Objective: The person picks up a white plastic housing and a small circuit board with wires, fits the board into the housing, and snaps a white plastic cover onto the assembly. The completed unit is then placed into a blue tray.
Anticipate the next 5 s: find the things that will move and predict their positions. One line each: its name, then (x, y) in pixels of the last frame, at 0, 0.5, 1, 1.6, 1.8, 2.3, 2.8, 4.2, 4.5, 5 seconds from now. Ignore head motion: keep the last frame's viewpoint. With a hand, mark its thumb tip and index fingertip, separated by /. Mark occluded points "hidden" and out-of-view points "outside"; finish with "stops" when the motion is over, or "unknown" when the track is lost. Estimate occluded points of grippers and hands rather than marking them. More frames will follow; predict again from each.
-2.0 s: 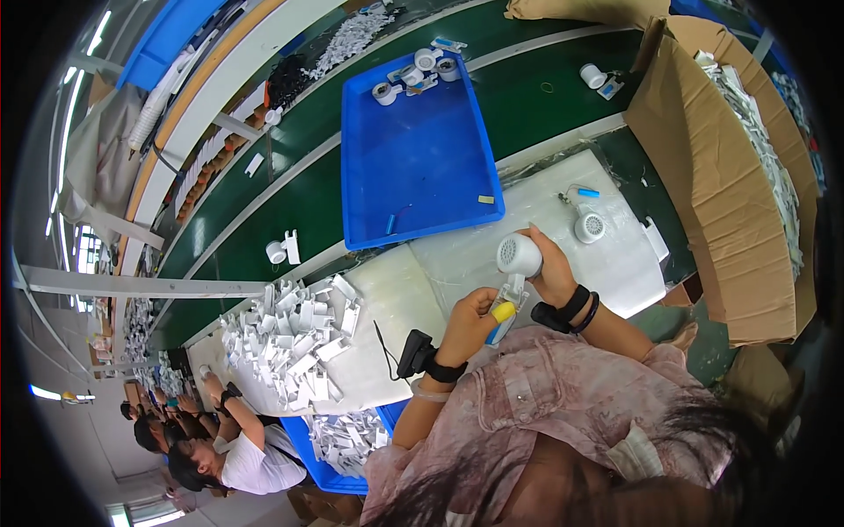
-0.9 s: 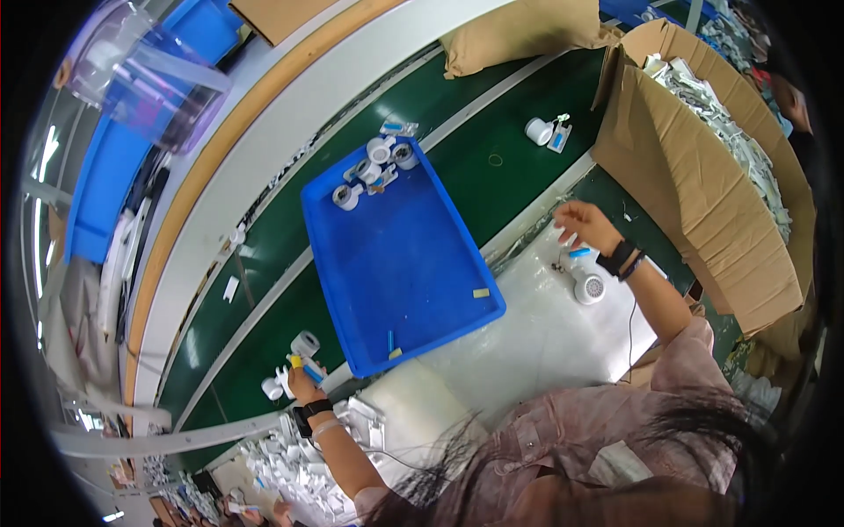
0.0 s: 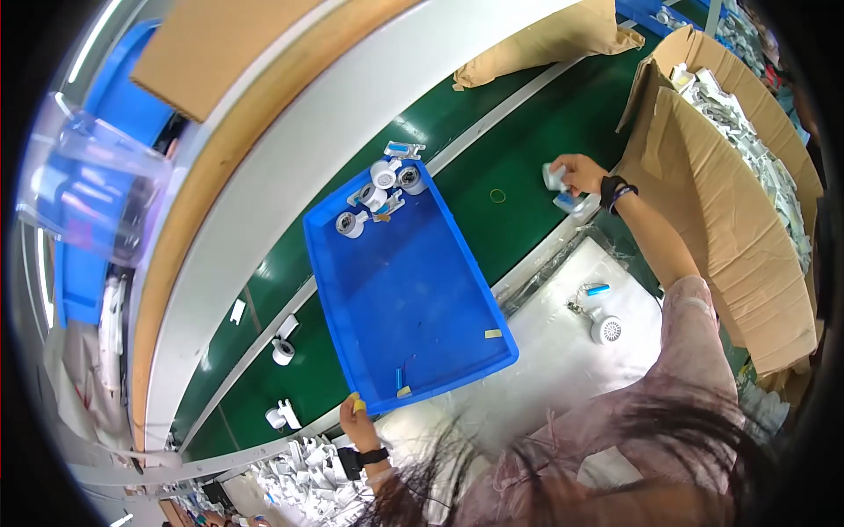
white mini fan assembly with blue battery: (564, 188) (545, 396) (539, 465) (523, 487) (522, 497) (527, 503) (534, 504) (539, 500) stops
left hand: (356, 408)/(350, 400) (538, 403)/(509, 376) (522, 447)/(521, 424) (526, 457)/(513, 436) (518, 454)/(513, 431) (521, 459)/(517, 438) (533, 466)/(535, 447) (543, 459)/(538, 443) (547, 460)/(539, 439) (547, 461)/(549, 448)
right hand: (562, 181)/(550, 172) (556, 357)/(541, 351) (558, 422)/(540, 409) (547, 448)/(551, 442) (550, 442)/(556, 439) (551, 451)/(552, 451) (550, 456)/(551, 458) (553, 456)/(551, 457) (552, 460)/(552, 461) (556, 464)/(557, 465)

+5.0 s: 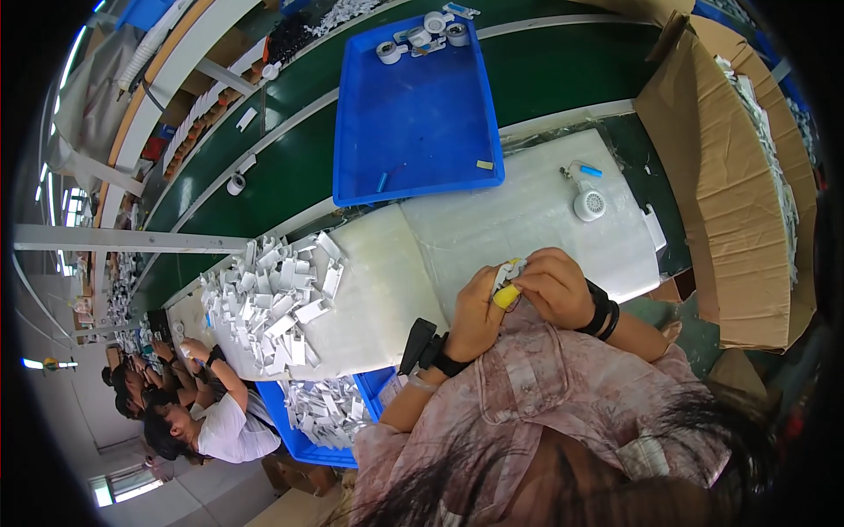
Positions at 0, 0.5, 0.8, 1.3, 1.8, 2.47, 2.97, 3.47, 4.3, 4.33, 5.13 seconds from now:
white mini fan assembly with blue battery: (509, 279) (500, 273) (508, 274) (503, 270) (508, 271) (507, 272) (507, 272) (508, 274) (357, 222) (345, 215) (292, 159)
left hand: (508, 285)/(513, 273) (497, 279)/(503, 273) (506, 278)/(503, 271) (482, 280)/(480, 271) (478, 282)/(476, 274) (478, 280)/(475, 271) (480, 284)/(479, 272) (481, 287)/(479, 274) (346, 228)/(349, 224) (328, 219)/(332, 216) (309, 199)/(295, 195)
right hand: (518, 287)/(521, 281) (517, 274)/(515, 258) (517, 250)/(491, 253) (508, 269)/(507, 265) (515, 263)/(518, 251) (514, 263)/(517, 250) (515, 263)/(517, 250) (516, 264)/(518, 251) (500, 245)/(496, 237) (500, 240)/(495, 231) (420, 52)/(426, 40)

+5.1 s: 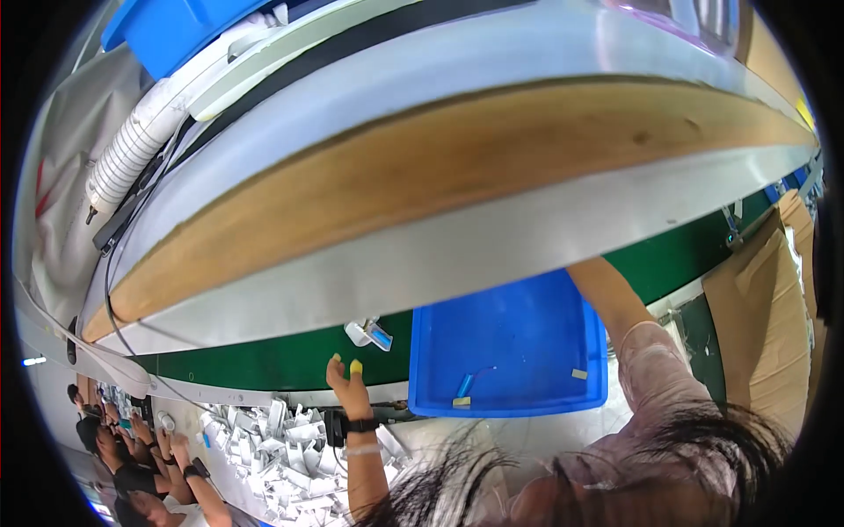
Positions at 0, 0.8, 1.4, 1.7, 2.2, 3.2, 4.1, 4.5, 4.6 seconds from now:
white mini fan assembly with blue battery: hidden (551, 395) (588, 466) (593, 491) (591, 483) (602, 496) stops
left hand: (353, 368)/(334, 357) (543, 430)/(531, 405) (608, 487)/(604, 460) (612, 502)/(614, 467) (600, 488)/(604, 464) (599, 505)/(612, 481) (607, 503)/(609, 479) stops
right hand: (514, 216)/(519, 200) (577, 384)/(562, 397) (614, 446)/(600, 450) (609, 488)/(589, 490) (625, 471)/(631, 465) (620, 496)/(627, 496) stops

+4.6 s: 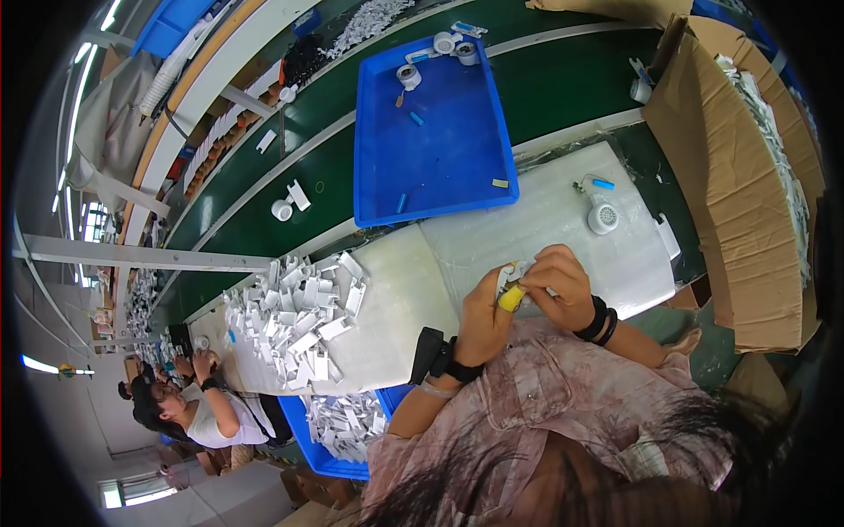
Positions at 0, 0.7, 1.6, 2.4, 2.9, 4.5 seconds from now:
white mini fan assembly with blue battery: (512, 282) (518, 289) (519, 292) (517, 296) (522, 297) (515, 294)
left hand: (514, 287)/(513, 267) (520, 298)/(511, 262) (524, 299)/(521, 271) (520, 305)/(522, 277) (522, 307)/(525, 289) (503, 313)/(500, 300)
right hand: (525, 289)/(525, 280) (530, 298)/(531, 292) (533, 300)/(532, 291) (528, 305)/(531, 297) (530, 305)/(533, 301) (519, 286)/(527, 263)

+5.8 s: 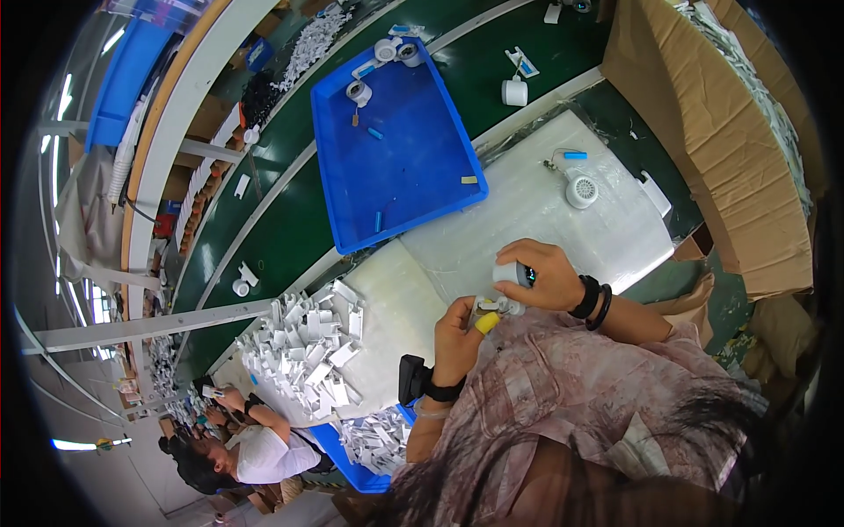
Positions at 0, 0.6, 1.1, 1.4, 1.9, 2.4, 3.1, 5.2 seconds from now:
white mini fan assembly with blue battery: (501, 294) (491, 290) (326, 267) (308, 244) (318, 218) stops
white mini fan assembly with blue battery: (517, 80) (517, 80) (517, 80) (517, 80) (422, 67) (331, 149) (435, 397) (452, 342)
left hand: (493, 317)/(487, 301) (481, 305)/(478, 287) (309, 264)/(309, 257) (291, 244)/(291, 241) (319, 239)/(311, 232) (473, 215)/(431, 179) (468, 283)/(465, 256) (499, 307)/(491, 279)
right hand: (503, 287)/(506, 264) (495, 284)/(497, 257) (505, 216)/(497, 199) (511, 110)/(516, 103) (507, 76)/(504, 87) (490, 177)/(480, 192) (508, 308)/(493, 305) (505, 292)/(502, 288)

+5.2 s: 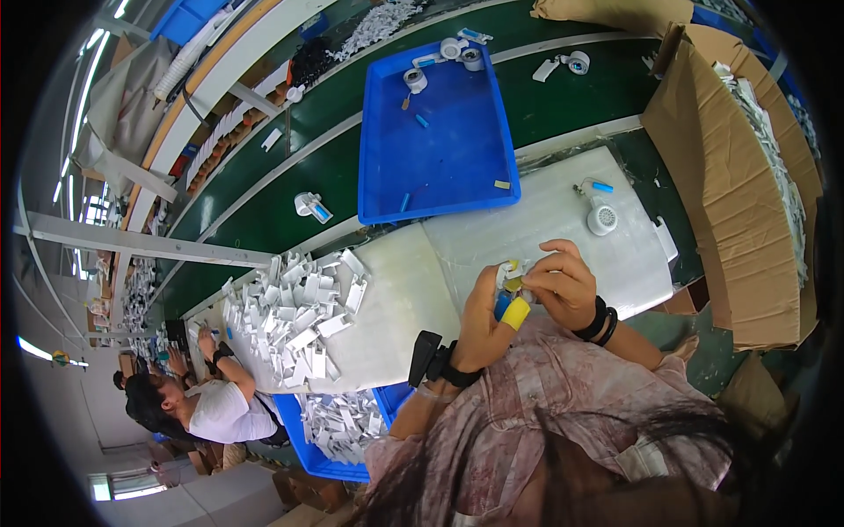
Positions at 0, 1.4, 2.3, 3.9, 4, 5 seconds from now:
white mini fan assembly with blue battery: (512, 290) (516, 280) (521, 285) (316, 204) (322, 197) (338, 187)
white mini fan assembly with blue battery: (563, 65) (563, 65) (563, 65) (563, 65) (563, 65) (536, 105)
left hand: (517, 300)/(514, 273) (502, 288)/(498, 276) (503, 300)/(499, 288) (314, 204)/(313, 201) (316, 203)/(314, 201) (378, 233)/(378, 226)
right hand: (527, 286)/(527, 279) (527, 269)/(529, 255) (524, 277)/(529, 257) unknown

